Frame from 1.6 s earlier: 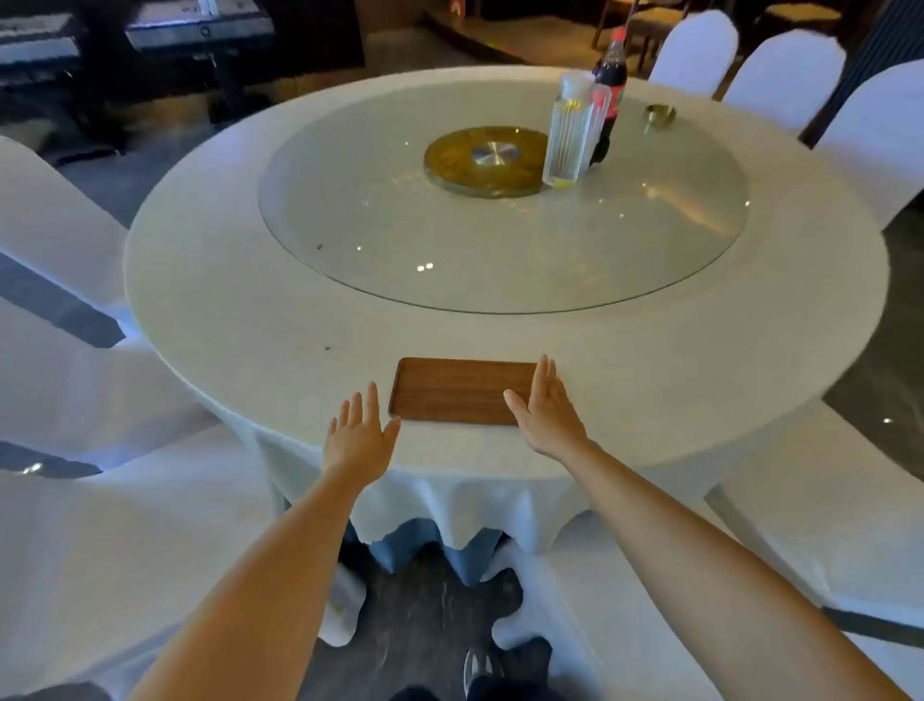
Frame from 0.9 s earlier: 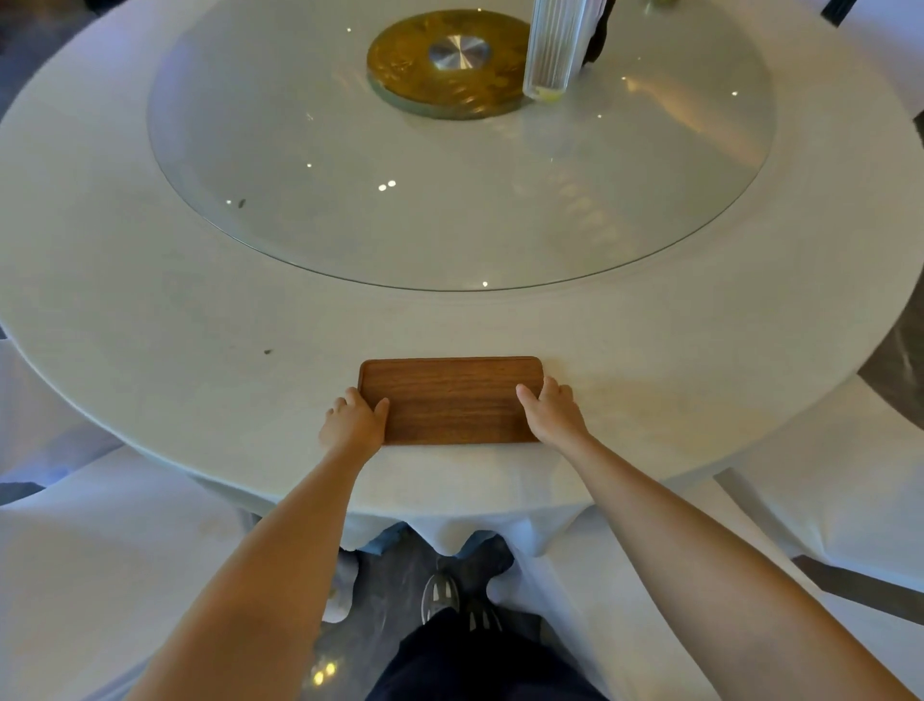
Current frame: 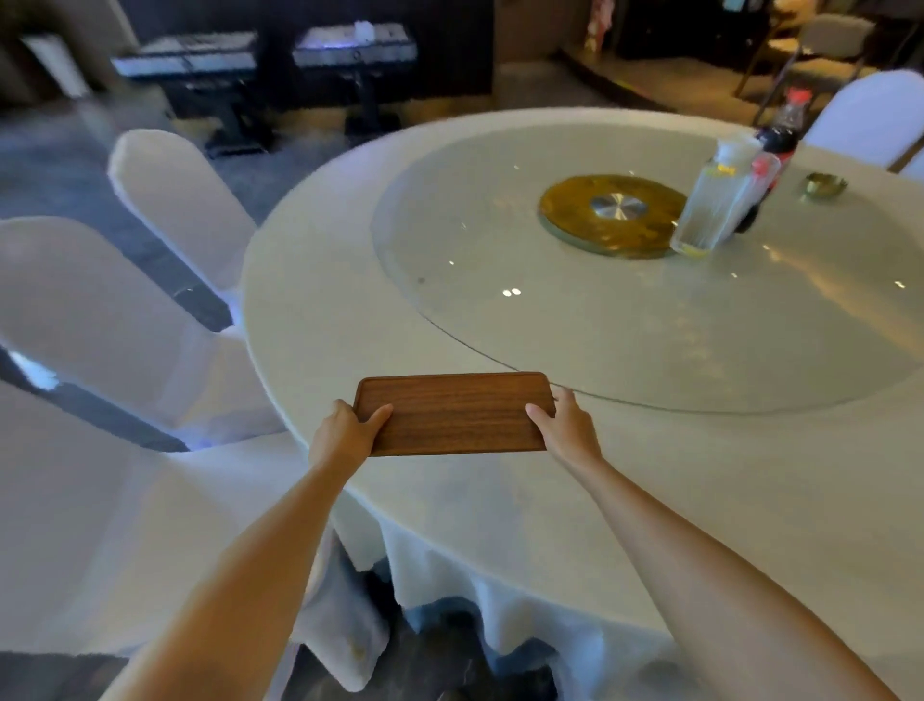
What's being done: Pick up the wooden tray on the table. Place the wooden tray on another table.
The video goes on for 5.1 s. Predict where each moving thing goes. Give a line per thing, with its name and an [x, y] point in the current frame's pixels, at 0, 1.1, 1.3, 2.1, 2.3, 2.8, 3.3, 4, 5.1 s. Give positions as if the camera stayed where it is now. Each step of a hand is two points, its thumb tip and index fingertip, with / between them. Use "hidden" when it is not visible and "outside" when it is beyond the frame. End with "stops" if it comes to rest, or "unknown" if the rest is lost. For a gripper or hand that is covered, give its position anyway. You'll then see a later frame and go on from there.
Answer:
wooden tray with straight grain: [455, 413] outside outside outside outside outside outside outside outside
left hand: [385, 401]/[352, 421] outside outside outside outside outside outside outside outside
right hand: [529, 401]/[547, 393] outside outside outside outside outside outside outside outside

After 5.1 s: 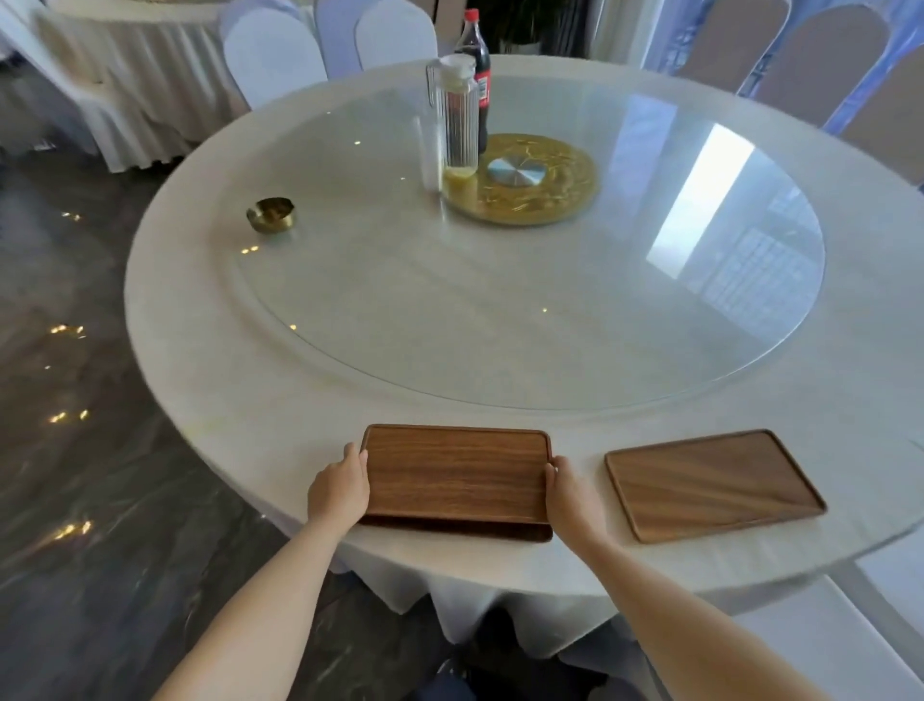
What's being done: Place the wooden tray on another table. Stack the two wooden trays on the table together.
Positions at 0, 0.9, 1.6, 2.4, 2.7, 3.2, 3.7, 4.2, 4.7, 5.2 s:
wooden tray with straight grain: [455, 474] [452, 486] [462, 495] [462, 495] [462, 495] [462, 495] hidden hidden hidden hidden
wooden tray with diagonal grain: [713, 486] [713, 486] [713, 486] [690, 460] [596, 421] [461, 459] [455, 482] [453, 484] [455, 481] [500, 491]
left hand: [364, 447]/[355, 456] [363, 449]/[355, 472] [603, 444]/[581, 455] [608, 434]/[575, 445] [508, 393]/[480, 403] [368, 434]/[356, 441] [362, 454]/[356, 460] [364, 455]/[353, 462] [404, 462]/[371, 478] [448, 463]/[408, 487]
right hand: [552, 462]/[544, 474] [549, 474]/[557, 491] [790, 449]/[787, 450] [791, 450]/[791, 467] [697, 408]/[700, 426] [558, 440]/[563, 460] [553, 466]/[556, 477] [548, 471]/[557, 470] [521, 475]/[544, 501] [574, 494]/[594, 523]

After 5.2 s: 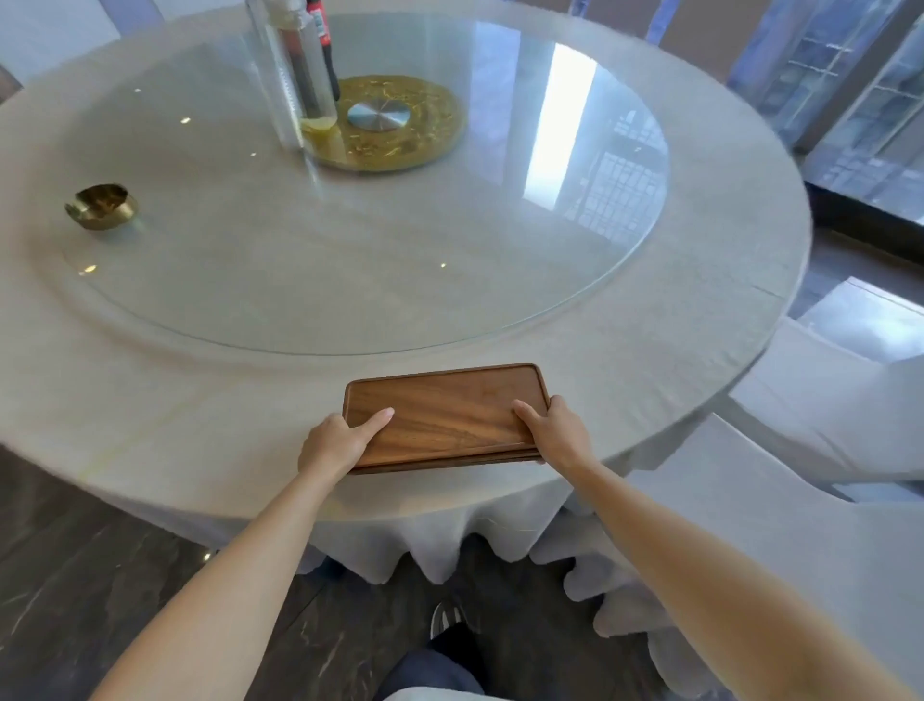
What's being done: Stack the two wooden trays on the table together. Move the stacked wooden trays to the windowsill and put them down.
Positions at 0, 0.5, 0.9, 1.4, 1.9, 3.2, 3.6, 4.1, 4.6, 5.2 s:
wooden tray with diagonal grain: [448, 416] [892, 584] outside outside outside outside outside outside outside outside
left hand: [391, 407]/[358, 444] [793, 502]/[706, 505] outside outside outside outside outside outside outside outside
right hand: [514, 397]/[537, 417] outside outside unknown

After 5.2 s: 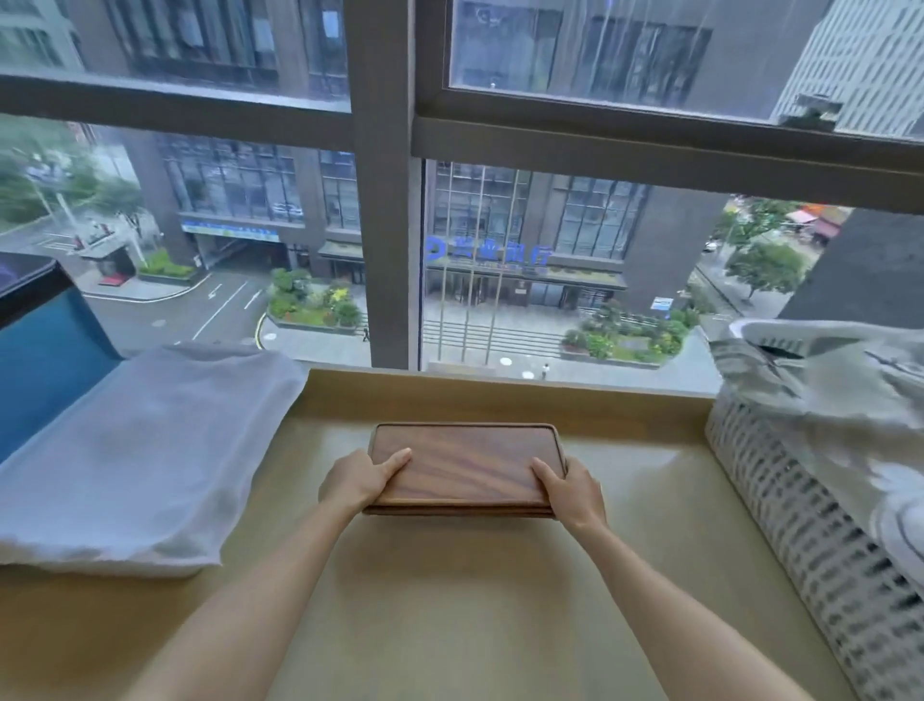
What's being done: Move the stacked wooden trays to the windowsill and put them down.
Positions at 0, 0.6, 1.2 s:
wooden tray with diagonal grain: [465, 467] [461, 433] [461, 432]
left hand: [408, 447]/[377, 481] [409, 412]/[380, 435] [412, 409]/[378, 424]
right hand: [536, 457]/[546, 470] [520, 428]/[535, 447] [521, 429]/[538, 447]

